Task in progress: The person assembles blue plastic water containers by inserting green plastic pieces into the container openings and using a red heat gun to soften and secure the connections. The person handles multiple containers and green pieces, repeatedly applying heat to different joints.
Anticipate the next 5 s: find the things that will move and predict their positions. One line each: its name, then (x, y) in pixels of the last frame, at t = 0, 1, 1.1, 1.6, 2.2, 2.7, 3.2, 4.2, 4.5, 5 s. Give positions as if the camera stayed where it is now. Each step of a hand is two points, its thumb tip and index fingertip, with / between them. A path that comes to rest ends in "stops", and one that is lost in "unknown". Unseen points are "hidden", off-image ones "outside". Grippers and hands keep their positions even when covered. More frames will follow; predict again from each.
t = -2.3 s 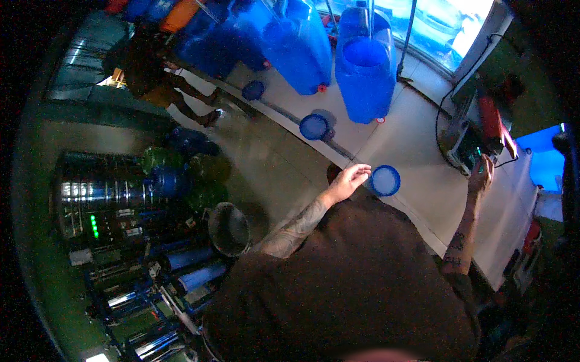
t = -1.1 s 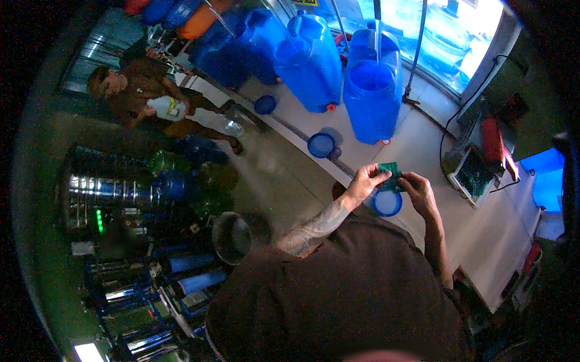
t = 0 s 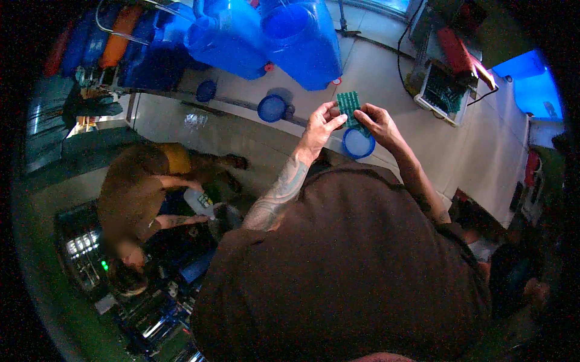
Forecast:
dark green plastic seal: (350, 107) (331, 121) (319, 119) (289, 127) (345, 189) (366, 149) (378, 113) (325, 103) (315, 104) (272, 82)
dark green plastic seal: hidden hidden hidden (215, 79) (221, 64) hidden hidden hidden hidden hidden
left hand: (344, 116)/(343, 106) (315, 113)/(314, 110) (303, 113)/(302, 110) (215, 82)/(215, 82) (224, 64)/(224, 65) (233, 86)/(235, 86) (367, 120)/(363, 115) (316, 108)/(319, 100) (313, 107)/(315, 103) (274, 90)/(272, 88)
right hand: (357, 112)/(361, 120) (335, 118)/(340, 121) (323, 116)/(329, 120) (286, 115)/(294, 122) (348, 183)/(353, 181) (370, 149)/(376, 152) (386, 115)/(384, 114) (332, 108)/(332, 114) (323, 104)/(325, 107) (340, 126)/(342, 130)

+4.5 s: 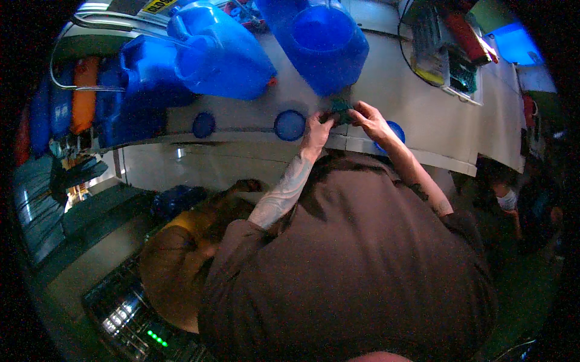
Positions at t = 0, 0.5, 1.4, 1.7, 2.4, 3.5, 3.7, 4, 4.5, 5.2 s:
dark green plastic seal: (339, 112) (273, 97) (272, 86) (271, 87) (269, 89) hidden hidden hidden hidden hidden
dark green plastic seal: hidden hidden hidden hidden hidden hidden hidden hidden (470, 82) (460, 75)
left hand: (338, 116)/(337, 111) (278, 105)/(275, 104) (275, 90)/(271, 90) (277, 88)/(272, 89) (277, 86)/(271, 87) (367, 134)/(361, 121) (400, 147)/(395, 133) (395, 142)/(390, 133) (412, 128)/(408, 118) (407, 126)/(403, 117)
right hand: (350, 111)/(349, 113) (365, 127)/(365, 130) (404, 181)/(406, 182) (408, 182)/(409, 182) (406, 182)/(407, 182) (460, 73)/(462, 66) (453, 71)/(455, 68) (452, 73)/(454, 60) (470, 79)/(469, 73) (469, 78)/(468, 72)

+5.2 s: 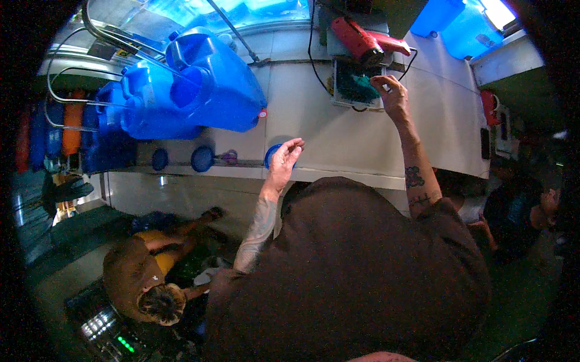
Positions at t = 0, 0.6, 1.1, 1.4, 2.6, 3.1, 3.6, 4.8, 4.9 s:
red heat gun: (355, 40) (355, 40) (355, 40) (355, 40) (355, 40) (340, 62) (303, 100) (307, 104) (303, 106)
dark green plastic seal: (364, 83) (327, 124) (291, 127) (297, 134) (261, 133) (261, 114) (258, 111) (262, 115) (262, 114)
left hand: (299, 149)/(300, 141) (324, 124)/(321, 113) (291, 133)/(295, 123) (298, 136)/(300, 130) (265, 141)/(265, 139) (259, 123)/(258, 123) (261, 118)/(258, 120) (259, 124)/(263, 117) (261, 124)/(266, 118)
right hand: (376, 83)/(375, 77) (340, 110)/(340, 104) (323, 116)/(314, 104) (318, 131)/(320, 126) (394, 43)/(390, 29) (364, 62)/(356, 62) (306, 123)/(308, 109) (314, 123)/(315, 124) (310, 126)/(312, 124)

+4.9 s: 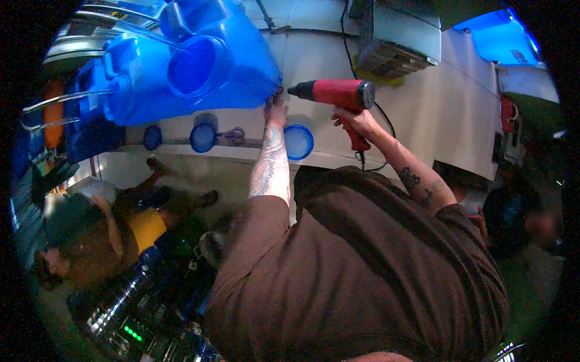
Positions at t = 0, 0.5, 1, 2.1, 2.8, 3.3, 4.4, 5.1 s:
red heat gun: (337, 93) (297, 127) (244, 136) (235, 120) (216, 130) (152, 132) (152, 129) (195, 146)
left hand: (269, 98)/(275, 90) (219, 137)/(222, 136) (219, 101)/(222, 94) (225, 108)/(221, 97) (154, 160)/(157, 150) (154, 119)/(160, 113) (147, 124)/(153, 119) (101, 124)/(98, 114)
right hand: (335, 112)/(335, 108) (317, 128)/(315, 119) (281, 147)/(275, 124) (272, 129)/(264, 113) (244, 130)/(241, 122) (177, 141)/(172, 124) (164, 132)/(163, 123) (212, 146)/(208, 137)

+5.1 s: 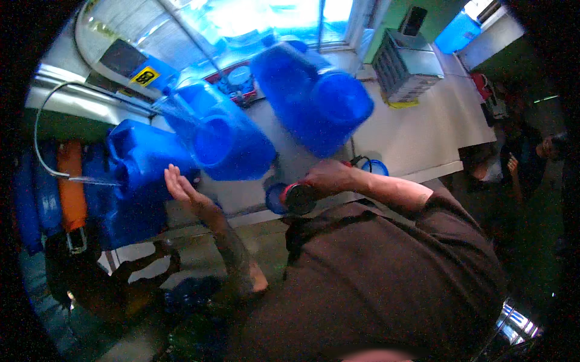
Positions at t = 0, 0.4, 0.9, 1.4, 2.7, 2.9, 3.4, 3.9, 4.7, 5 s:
red heat gun: (297, 195) (425, 119) (417, 67) (416, 62) stops
bunch of bright green seals: hidden hidden hidden hidden hidden hidden hidden (422, 98) (415, 109) (411, 110)
left hand: (180, 180)/(168, 171) (186, 165)/(177, 155) (185, 159)/(177, 151) (184, 162)/(177, 152) (341, 124)/(302, 114) (343, 120)/(301, 110) (341, 122)/(301, 108) (360, 126)/(342, 107) (420, 116)/(412, 109) (413, 113)/(408, 103)
right hand: (313, 192)/(305, 186) (435, 124)/(427, 112) (426, 69)/(414, 54) (426, 64)/(415, 52) (416, 107)/(414, 98) (421, 100)/(419, 97) (413, 98)/(412, 93) (425, 95)/(424, 92) (425, 114)/(421, 111) (422, 115)/(416, 112)

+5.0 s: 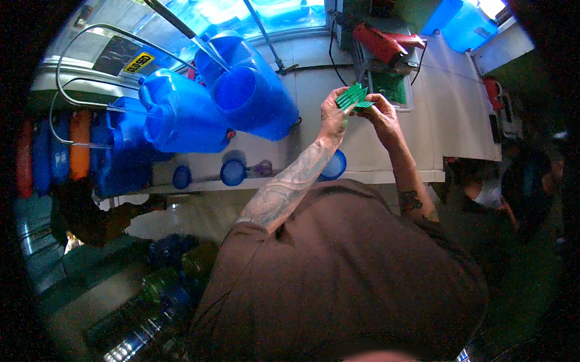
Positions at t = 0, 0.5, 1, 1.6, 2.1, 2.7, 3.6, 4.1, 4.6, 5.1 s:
bunch of bright green seals: (355, 98) (360, 109) (372, 102) (375, 94) (361, 95) (325, 124) (181, 157) (142, 168) (155, 169) (156, 170)
bright green plastic seal: hidden hidden hidden hidden hidden hidden (94, 191) (89, 148) (114, 101) (122, 96)
left hand: (356, 101)/(352, 90) (350, 113)/(355, 99) (363, 104)/(366, 97) (374, 95)/(373, 92) (360, 94)/(357, 90) (320, 127)/(319, 122) (99, 191)/(97, 184) (88, 151)/(89, 149) (115, 102)/(116, 101) (119, 95)/(121, 91)
right hand: (368, 104)/(364, 101) (366, 110)/(362, 93) (375, 100)/(376, 86) (380, 86)/(381, 83) (392, 86)/(393, 82) (385, 91)/(387, 86) (183, 157)/(182, 152) (143, 168)/(144, 167) (154, 169)/(157, 168) (156, 172)/(157, 169)

